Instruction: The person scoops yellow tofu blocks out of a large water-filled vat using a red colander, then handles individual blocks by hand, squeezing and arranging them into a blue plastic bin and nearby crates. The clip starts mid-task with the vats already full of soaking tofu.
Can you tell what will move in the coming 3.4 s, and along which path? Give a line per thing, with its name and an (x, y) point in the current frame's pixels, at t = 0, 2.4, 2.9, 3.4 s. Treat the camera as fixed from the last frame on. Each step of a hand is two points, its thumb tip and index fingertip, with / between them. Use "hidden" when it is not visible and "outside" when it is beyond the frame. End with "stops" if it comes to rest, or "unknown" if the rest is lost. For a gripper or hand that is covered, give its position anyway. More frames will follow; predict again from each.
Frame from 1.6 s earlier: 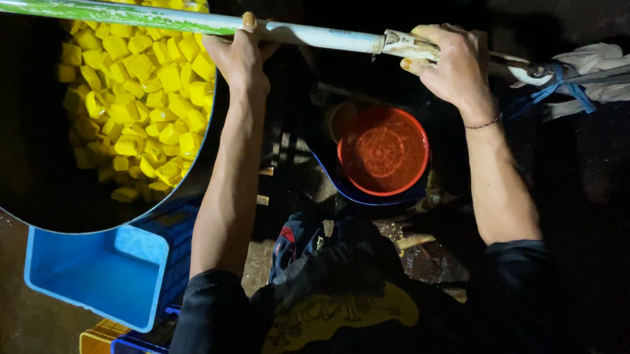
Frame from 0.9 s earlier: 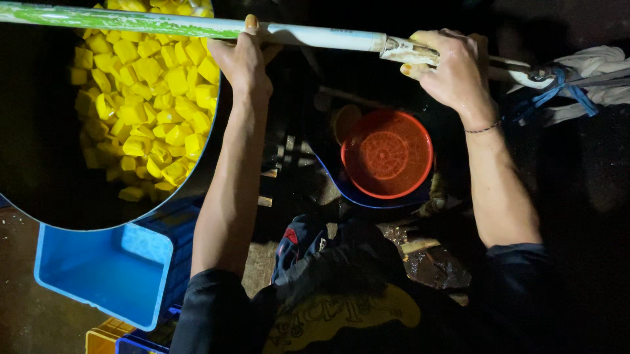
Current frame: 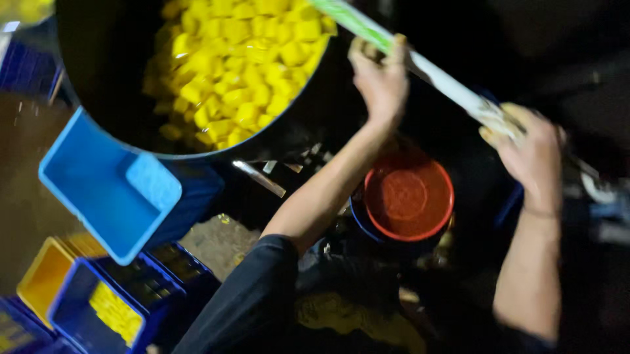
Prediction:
white and green pipe: (418, 65) (405, 60) (405, 56) (344, 54)
left hand: (398, 38)/(364, 31) (454, 58)/(455, 65) (459, 56)/(444, 67) (253, 170)/(246, 139)

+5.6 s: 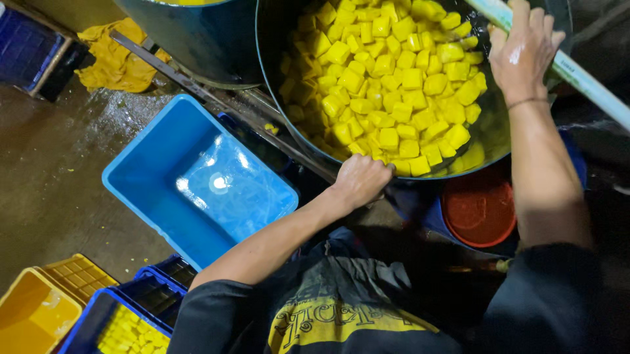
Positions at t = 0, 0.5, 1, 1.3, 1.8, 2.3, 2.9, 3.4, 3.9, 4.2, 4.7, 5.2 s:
white and green pipe: (566, 67) (574, 75) (583, 83) stops
large metal vat of tofu: (404, 69) (404, 69) (404, 69) (403, 81) (405, 79) (399, 91) (399, 79) (400, 94) (384, 131) (392, 131) (388, 143) (380, 118)
left hand: (382, 177)/(382, 173) (386, 204)/(388, 176) (370, 200)/(386, 178) (308, 161)/(305, 136) (339, 181)/(329, 169) (337, 184)/(336, 171) (355, 189)/(350, 192) (358, 200)/(360, 183) (365, 197)/(362, 198) (358, 196)/(359, 190) (333, 178)/(338, 161) (362, 155)/(364, 151)

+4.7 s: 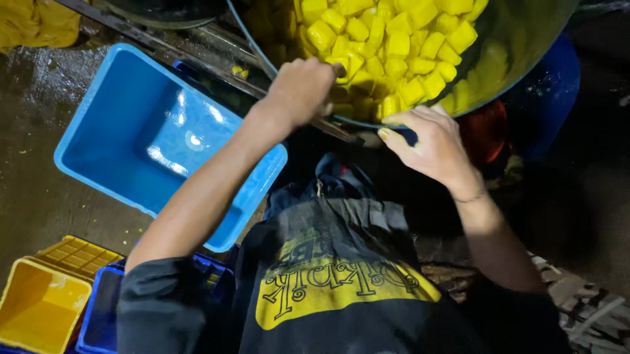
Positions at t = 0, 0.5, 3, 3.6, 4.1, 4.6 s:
large metal vat of tofu: (404, 44) (387, 11) stops
handful of yellow tofu blocks: hidden hidden outside (254, 46) (210, 112) (224, 162)
left hand: (335, 103)/(338, 80) (357, 73)/(357, 69) unknown
right hand: (383, 137)/(390, 125) (389, 81)/(380, 55) outside (321, 18)/(308, 4) (228, 145)/(194, 111) (219, 175)/(223, 165)

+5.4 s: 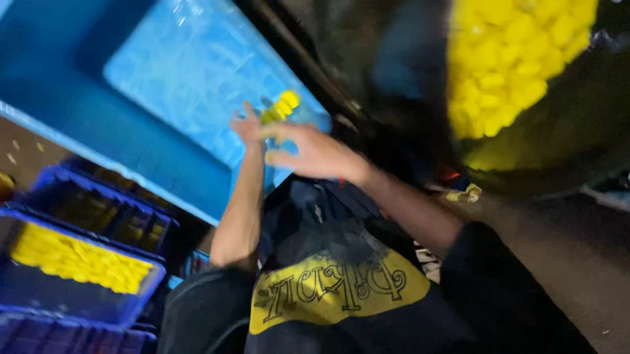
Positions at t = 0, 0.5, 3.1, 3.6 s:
handful of yellow tofu blocks: (280, 107) hidden (318, 189) hidden
handful of yellow tofu blocks: hidden hidden (317, 3) (270, 146)
left hand: (250, 86)/(234, 82) (486, 29)/(485, 20) outside (217, 140)/(242, 101)
right hand: (268, 160)/(258, 131) (481, 67)/(495, 22) (512, 84)/(502, 7) (256, 173)/(231, 150)

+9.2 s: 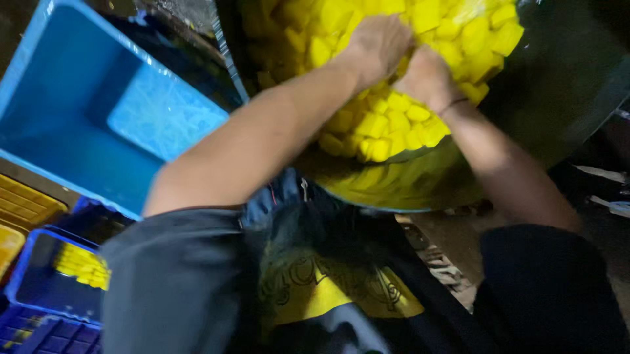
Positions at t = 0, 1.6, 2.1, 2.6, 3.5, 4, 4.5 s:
handful of yellow tofu blocks: hidden outside hidden hidden (181, 180) (217, 163) hidden
right hand: (386, 65)/(391, 34) outside outside (276, 64)/(258, 32) (154, 188)/(146, 162) (170, 176)/(166, 154) (399, 67)/(411, 56)

